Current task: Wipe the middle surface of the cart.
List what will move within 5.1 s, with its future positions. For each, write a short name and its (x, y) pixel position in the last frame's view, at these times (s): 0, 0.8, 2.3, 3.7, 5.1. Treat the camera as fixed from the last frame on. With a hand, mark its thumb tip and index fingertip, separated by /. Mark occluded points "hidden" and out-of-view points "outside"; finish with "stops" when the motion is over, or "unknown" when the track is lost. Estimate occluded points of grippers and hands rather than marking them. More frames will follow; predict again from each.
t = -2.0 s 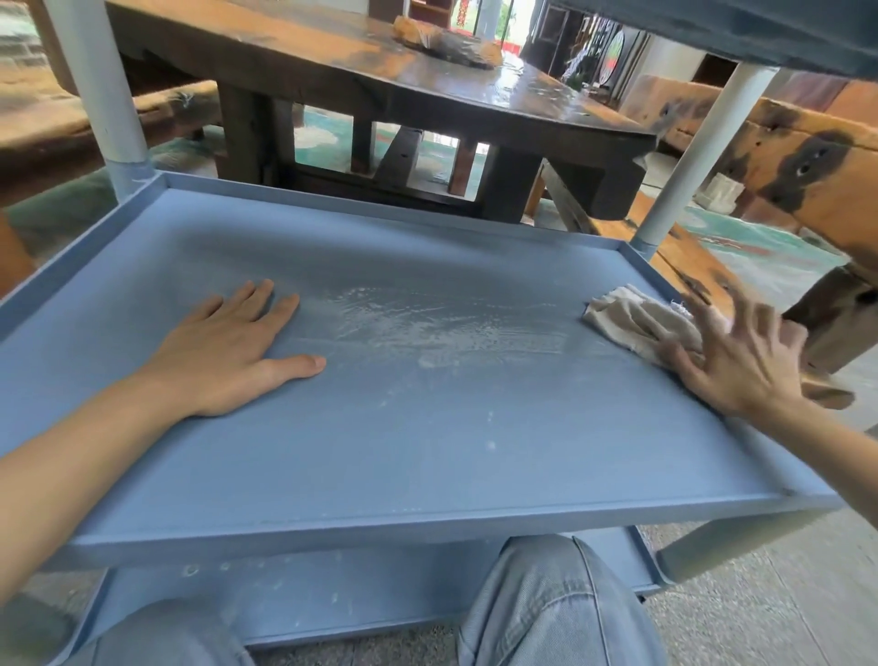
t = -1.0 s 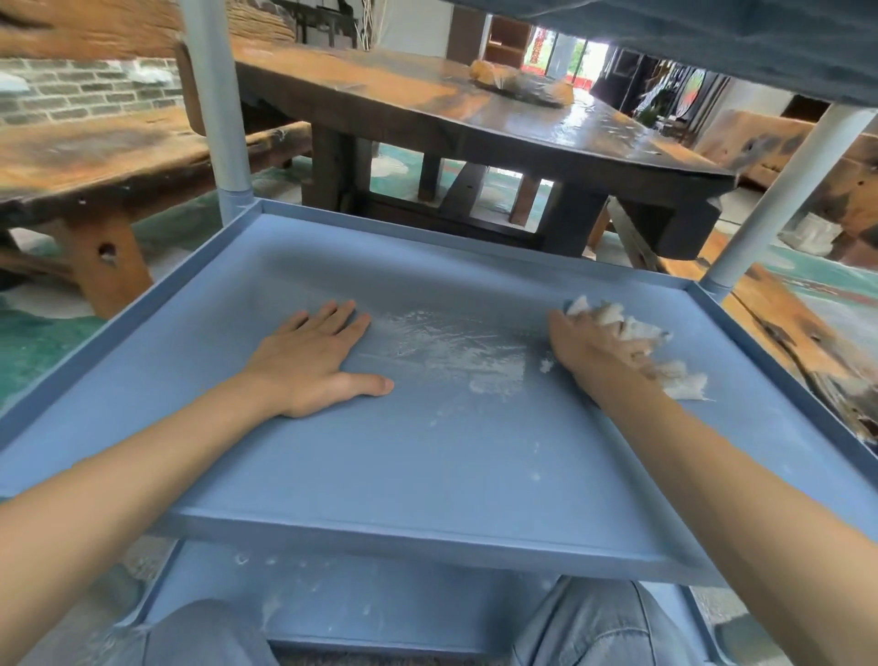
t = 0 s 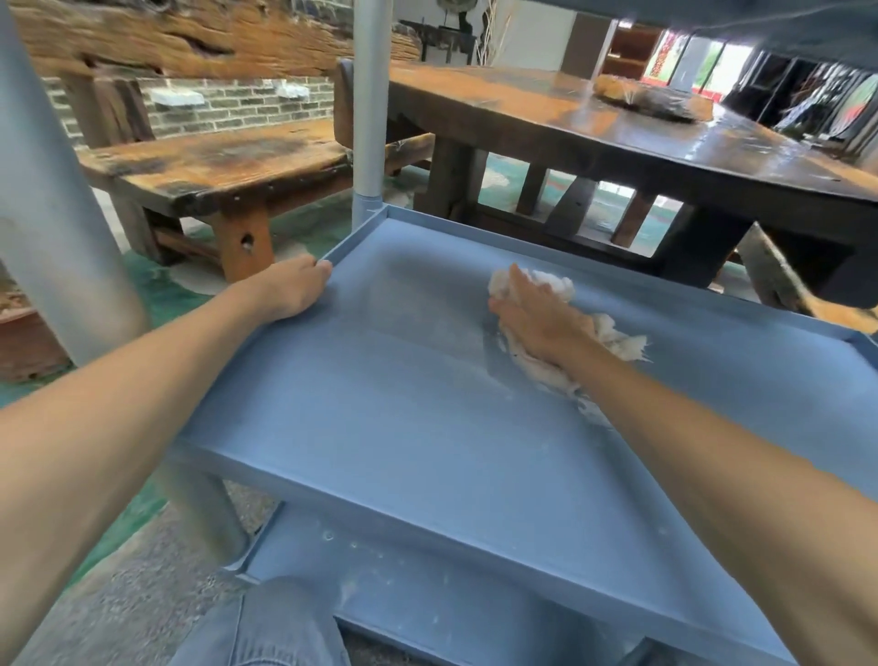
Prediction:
white frayed cleaning cloth: (562, 336) (472, 393) outside (817, 602) (329, 436)
left hand: (310, 264)/(309, 280) (337, 275)/(308, 282) (514, 363)/(480, 355) (318, 223)/(330, 277) (281, 194)/(308, 238)
right hand: (495, 300)/(512, 268) (488, 414)/(459, 436) outside (784, 482)/(733, 441) (211, 430)/(247, 331)

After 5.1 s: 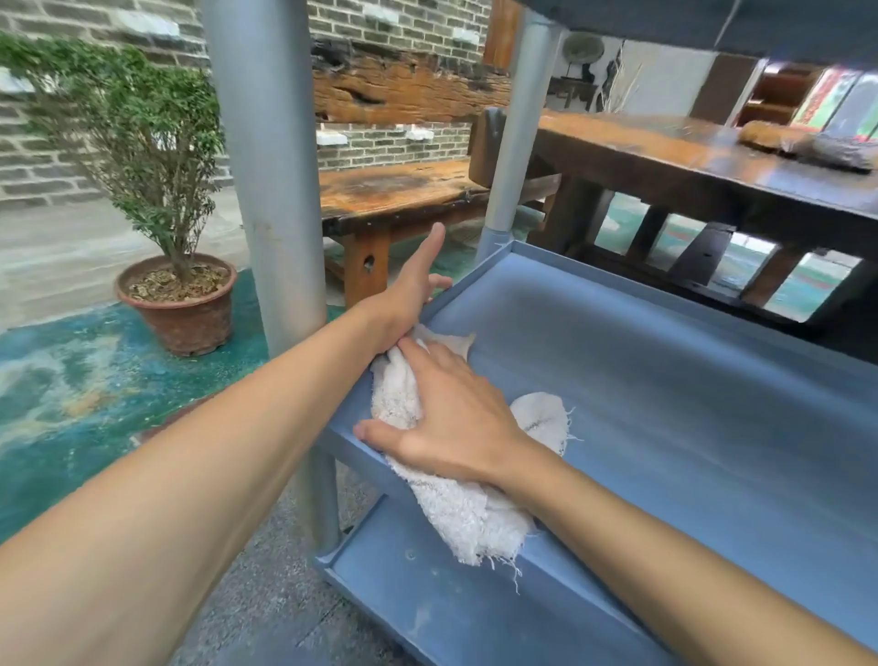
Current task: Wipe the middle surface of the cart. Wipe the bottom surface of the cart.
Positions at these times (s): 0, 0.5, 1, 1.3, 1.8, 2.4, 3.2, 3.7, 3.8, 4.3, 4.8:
white frayed cleaning cloth: (453, 453) (467, 513) outside outside outside outside outside outside outside outside (510, 630)
right hand: (356, 425)/(392, 340) (389, 512)/(364, 413) (396, 664)/(312, 649) outside outside outside outside outside/(536, 597) outside/(538, 593) (582, 638)/(540, 586) (601, 634)/(599, 585)

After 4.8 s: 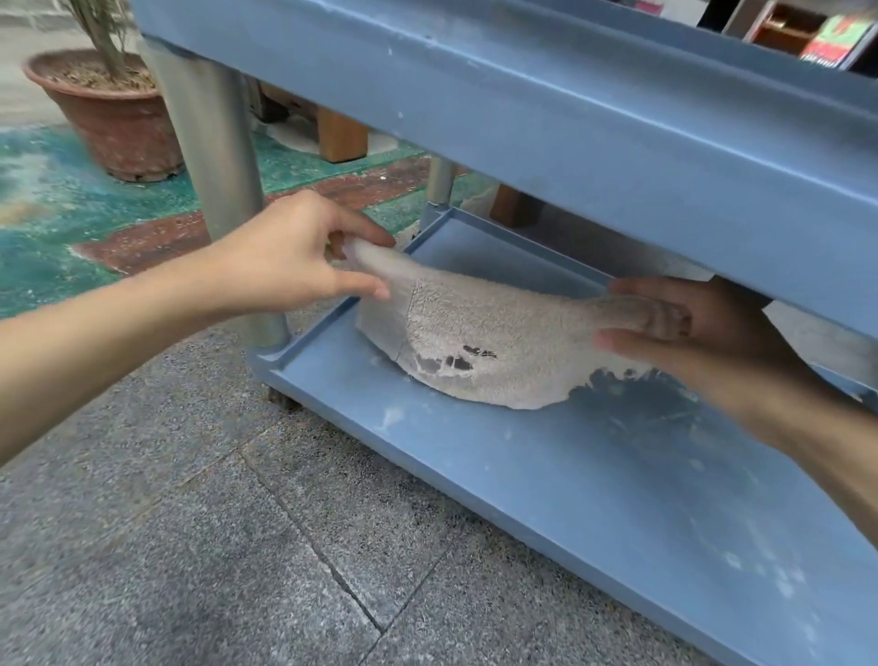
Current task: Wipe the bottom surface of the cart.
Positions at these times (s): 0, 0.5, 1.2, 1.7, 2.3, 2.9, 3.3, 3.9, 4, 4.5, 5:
white frayed cleaning cloth: (494, 336) (455, 368) (409, 384) (454, 313) (486, 282) (594, 301) (676, 348) (825, 435) (831, 447) (871, 536) (758, 473)
left hand: (390, 286)/(391, 251) (382, 236)/(370, 254) (369, 250)/(372, 265) (372, 247)/(375, 269) (393, 281)/(372, 281) (403, 338)/(379, 296) (540, 377)/(540, 366) (548, 396)/(533, 379) (550, 395)/(535, 377) (539, 410)/(529, 383) (540, 407)/(530, 383)
right hand: (599, 330)/(601, 293) (559, 300)/(571, 321) (391, 421)/(350, 388) (409, 298)/(395, 276) (453, 288)/(447, 266) (567, 278)/(570, 267) unknown

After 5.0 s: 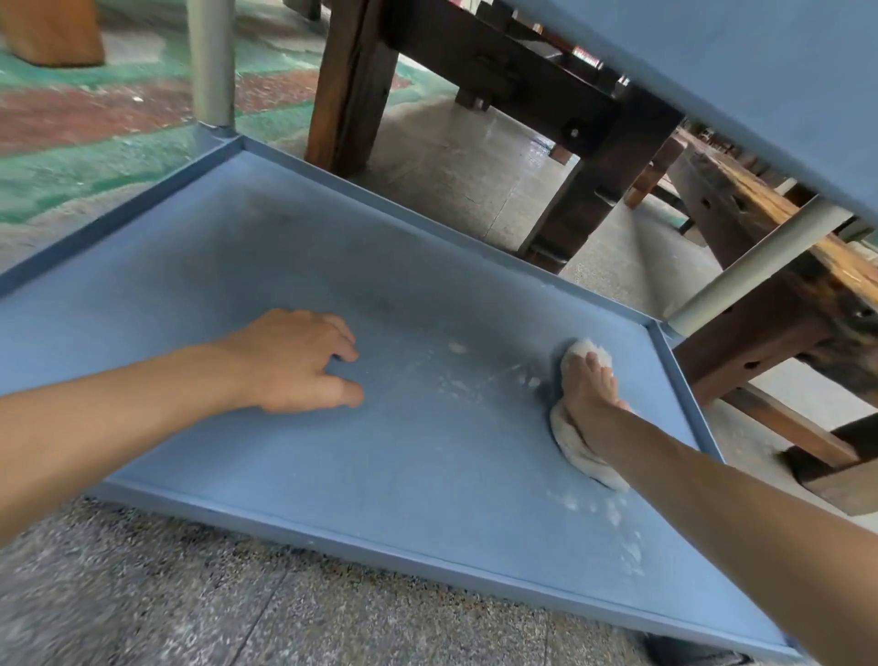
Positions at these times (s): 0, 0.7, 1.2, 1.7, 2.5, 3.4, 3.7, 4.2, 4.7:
white frayed cleaning cloth: (587, 412) (304, 290) (145, 372) (317, 431) (403, 441) (678, 561) (657, 563) (475, 482) (266, 382)
left hand: (365, 395)/(356, 362) (86, 214)/(109, 231) (110, 240)/(104, 230) (191, 322)/(187, 295) (272, 378)/(248, 340) (228, 380)/(212, 325) (223, 394)/(217, 345) (254, 369)/(245, 323) (163, 270)/(202, 306)
right hand: (580, 365)/(578, 366) (205, 252)/(258, 216) (63, 459)/outside (422, 521)/(376, 535) (324, 424)/(297, 375) (673, 490)/(688, 518) (643, 523)/(689, 527) (421, 453)/(473, 413) (81, 403)/(168, 316)

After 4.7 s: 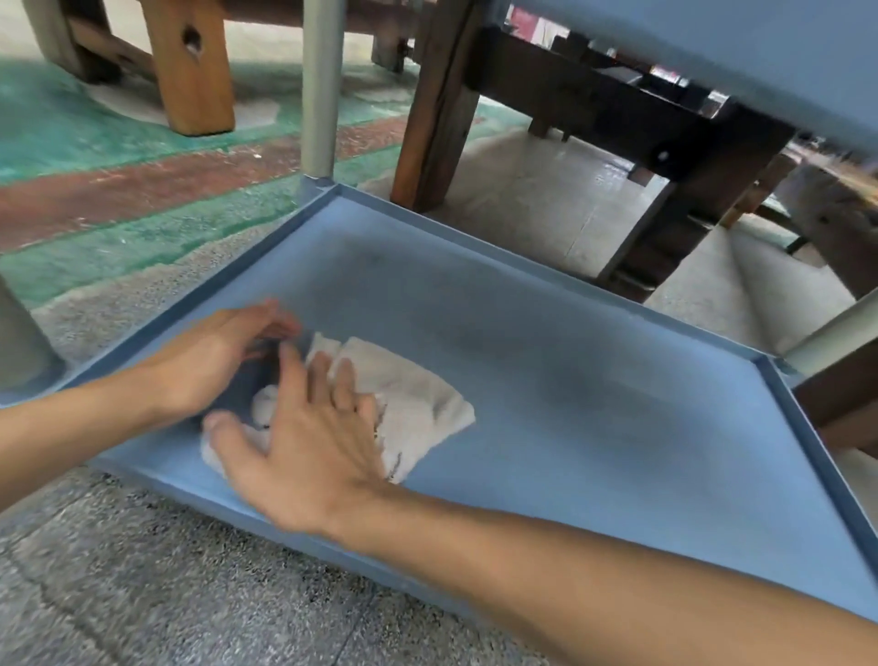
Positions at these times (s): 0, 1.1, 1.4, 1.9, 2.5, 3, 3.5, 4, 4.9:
white frayed cleaning cloth: (359, 409) (386, 222) (464, 252) (665, 334) (770, 427) (814, 570) (611, 521) (286, 393) (257, 449)
left hand: (277, 306)/(305, 337) (312, 370)/(292, 310) (343, 346)/(263, 345) (392, 358)/(320, 364) (388, 374)/(305, 375) (356, 379)/(293, 320) (334, 371)/(291, 339) (246, 256)/(275, 311) (274, 473)/(305, 417)
right hand: (213, 422)/(280, 346) (389, 241)/(376, 228) (495, 281)/(482, 261) (684, 372)/(676, 355) (771, 461)/(776, 462) (808, 632)/(801, 608) (568, 572)/(561, 539) (218, 460)/(222, 436) (287, 540)/(240, 533)

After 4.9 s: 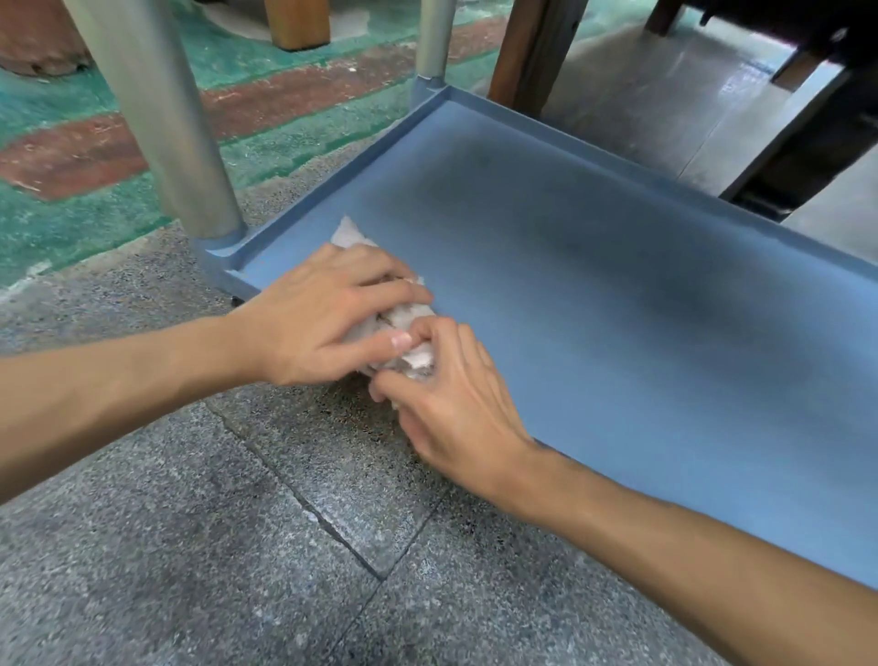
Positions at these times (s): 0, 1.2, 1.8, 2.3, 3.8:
white frayed cleaning cloth: (391, 319) (591, 417) (199, 409) hidden hidden
left hand: (410, 334)/(428, 298) (548, 450)/(552, 406) (158, 424)/(166, 354) unknown
right hand: (412, 399)/(377, 385) (644, 461)/(688, 455) (350, 412)/(304, 318) unknown

